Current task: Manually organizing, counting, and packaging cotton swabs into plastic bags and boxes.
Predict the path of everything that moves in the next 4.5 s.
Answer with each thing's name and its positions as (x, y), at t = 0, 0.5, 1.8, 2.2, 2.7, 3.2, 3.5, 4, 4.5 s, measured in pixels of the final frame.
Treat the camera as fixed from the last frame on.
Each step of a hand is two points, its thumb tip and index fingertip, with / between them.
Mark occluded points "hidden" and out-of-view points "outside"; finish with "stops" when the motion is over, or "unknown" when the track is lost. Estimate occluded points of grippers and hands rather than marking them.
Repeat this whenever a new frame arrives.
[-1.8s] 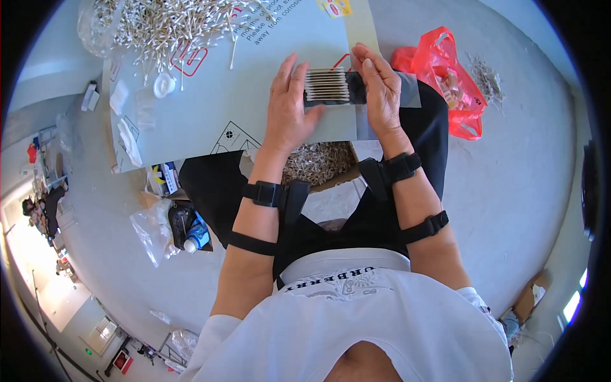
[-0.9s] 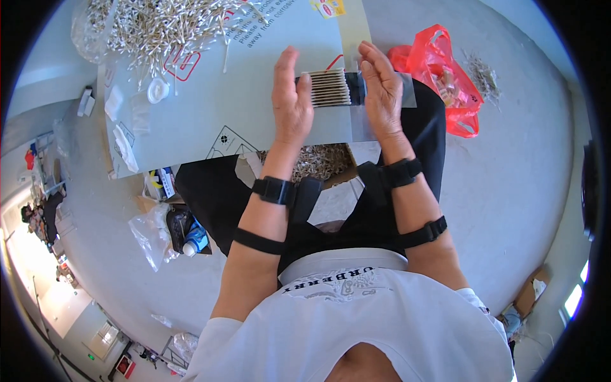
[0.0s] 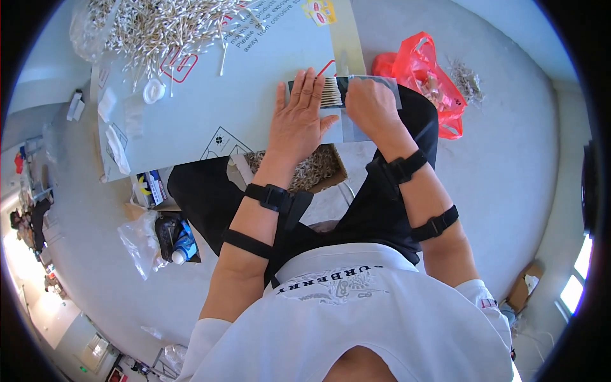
bundle of cotton swabs: (323, 92) (325, 91) (341, 90) (343, 91) (345, 91) (348, 92) (345, 92) (353, 91) (353, 93)
small clear plastic bag: (382, 90) (392, 94) (394, 90) (371, 93) (381, 87) (391, 87) stops
left hand: (334, 117)/(319, 76) (337, 114)/(322, 74) (357, 117)/(342, 77) (350, 105)/(335, 70) (326, 74)/(311, 53) (331, 71)/(323, 53) (332, 74)/(327, 54) (344, 74)/(338, 55) (356, 117)/(343, 77)
right hand: (351, 98)/(355, 98) (346, 87)/(349, 85) (351, 91)/(358, 93) (368, 80)/(372, 82) (370, 77)/(364, 82) (365, 89)/(365, 86) (355, 100)/(359, 95) (350, 102)/(354, 94) (376, 105)/(375, 73)

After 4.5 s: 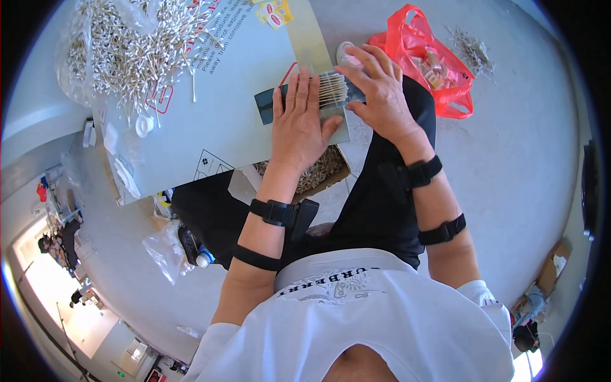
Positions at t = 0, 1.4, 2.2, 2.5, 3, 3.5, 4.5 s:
left hand: (335, 115)/(312, 77) (310, 98)/(309, 92) (309, 97)/(309, 94) (306, 97)/(309, 92) (309, 96)/(310, 92) (308, 94)/(309, 90) (331, 109)/(321, 70)
right hand: (356, 98)/(344, 64) (338, 101)/(323, 73) (350, 87)/(341, 75) (347, 89)/(344, 85) (347, 88)/(342, 84) (347, 88)/(347, 86) (361, 80)/(374, 63)

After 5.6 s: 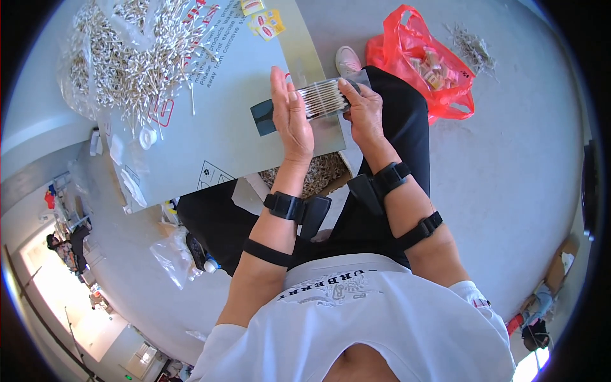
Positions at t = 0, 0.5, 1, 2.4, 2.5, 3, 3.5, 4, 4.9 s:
yellow paper label: (264, 27) (264, 27) (264, 27) (264, 27) (264, 27) (263, 27) (271, 40) (300, 104) (321, 99)
left hand: (297, 91)/(275, 68) (338, 123)/(309, 82) (339, 121)/(309, 79) (330, 126)/(289, 92) (328, 125)/(284, 90) (269, 37)/(256, 27) (266, 40)/(258, 40) (287, 101)/(286, 100) (309, 95)/(296, 79)
right hand: (340, 80)/(337, 87) (343, 79)/(337, 88) (339, 77)/(333, 87) (341, 85)/(338, 95) (340, 85)/(337, 96) (368, 81)/(355, 93) (345, 85)/(345, 99) (340, 88)/(339, 96) (349, 77)/(339, 89)

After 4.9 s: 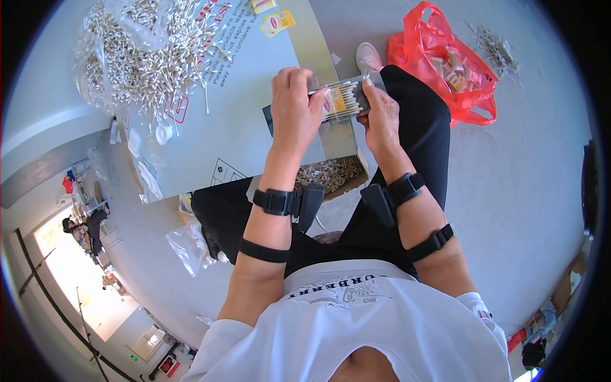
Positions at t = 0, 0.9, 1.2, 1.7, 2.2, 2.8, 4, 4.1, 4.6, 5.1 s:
left hand: (323, 96)/(310, 79) (346, 126)/(305, 90) (345, 121)/(306, 87) (221, 98)/(206, 94) (250, 123)/(244, 121) (254, 119)/(239, 106) stops
right hand: (365, 78)/(355, 90) (359, 78)/(353, 88) (366, 79)/(361, 86) (299, 108)/(301, 100) (246, 51)/(251, 43) (255, 98)/(255, 87) (207, 77)/(200, 68) (207, 78)/(199, 72) (213, 78)/(216, 72) (243, 79)/(246, 75)

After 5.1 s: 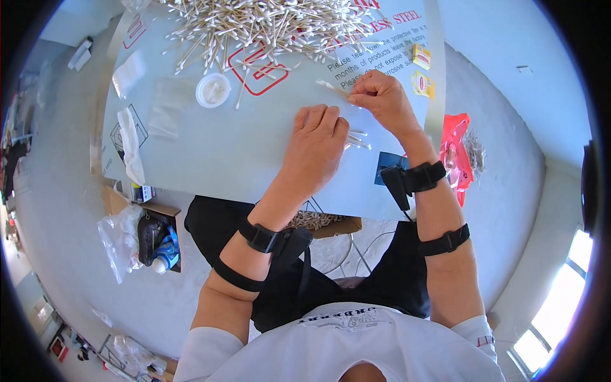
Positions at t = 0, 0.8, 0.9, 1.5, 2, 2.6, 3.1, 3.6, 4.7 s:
bundle of cotton swabs: (352, 139) (347, 135) (347, 135) (351, 134) (351, 140) (352, 141) (352, 141) (350, 136) (375, 150)
left hand: (340, 145)/(343, 124) (340, 145)/(337, 108) (339, 146)/(338, 110) (342, 146)/(343, 110) (344, 146)/(345, 112) (345, 148)/(348, 115) (345, 147)/(348, 115) (351, 146)/(346, 100) (365, 126)/(356, 100)
right hand: (352, 99)/(354, 95) (344, 110)/(344, 102) (340, 85)/(344, 81) (373, 105)/(374, 106) (368, 59)/(382, 44) (365, 64)/(375, 65) (357, 94)/(358, 85) (351, 113)/(352, 109) (404, 137)/(395, 117)

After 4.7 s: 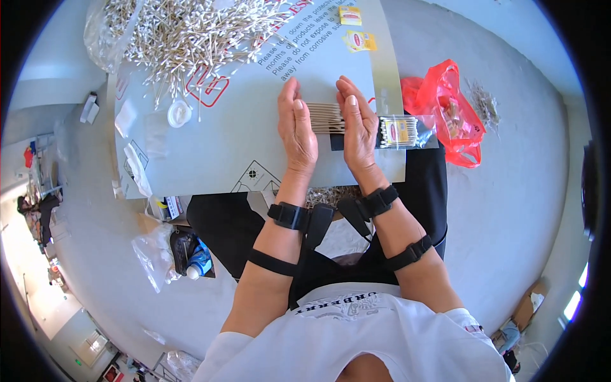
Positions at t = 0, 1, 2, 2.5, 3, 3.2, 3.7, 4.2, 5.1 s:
bundle of cotton swabs: (325, 118) (339, 128) (341, 127) (340, 127) (344, 127) (342, 124) (336, 123) (347, 129) (345, 126)
left hand: (297, 99)/(293, 80) (329, 143)/(321, 111) (332, 135)/(335, 132) (323, 128)/(326, 128) (347, 150)/(340, 111) (356, 156)/(333, 111) (300, 103)/(293, 83) (293, 115)/(296, 92) (338, 145)/(322, 101)
right hand: (350, 96)/(340, 81) (371, 120)/(367, 109) (365, 146)/(367, 142) unknown

